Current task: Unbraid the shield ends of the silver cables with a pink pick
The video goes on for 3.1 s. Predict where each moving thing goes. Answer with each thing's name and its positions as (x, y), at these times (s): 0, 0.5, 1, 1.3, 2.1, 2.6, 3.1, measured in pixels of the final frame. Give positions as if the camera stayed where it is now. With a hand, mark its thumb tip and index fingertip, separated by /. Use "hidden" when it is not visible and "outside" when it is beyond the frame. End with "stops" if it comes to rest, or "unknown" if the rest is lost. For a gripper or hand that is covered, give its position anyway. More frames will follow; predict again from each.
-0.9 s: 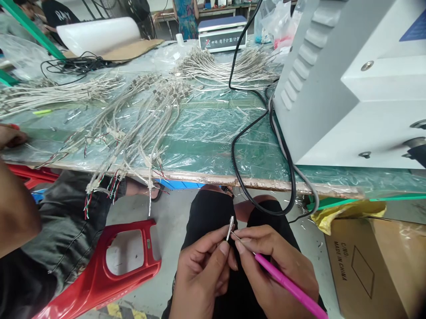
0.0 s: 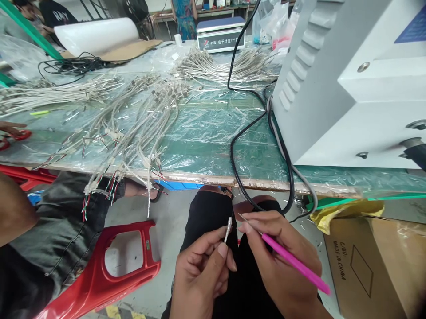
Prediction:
pink pick: (285, 254) (275, 283) (277, 268) (273, 261) (270, 284) (269, 280) (267, 249)
right hand: (250, 224)/(248, 231) (241, 245)/(240, 254) (244, 230)/(242, 240) (251, 221)/(247, 226) (238, 247)/(236, 260) (238, 241)/(235, 251) (244, 218)/(240, 224)

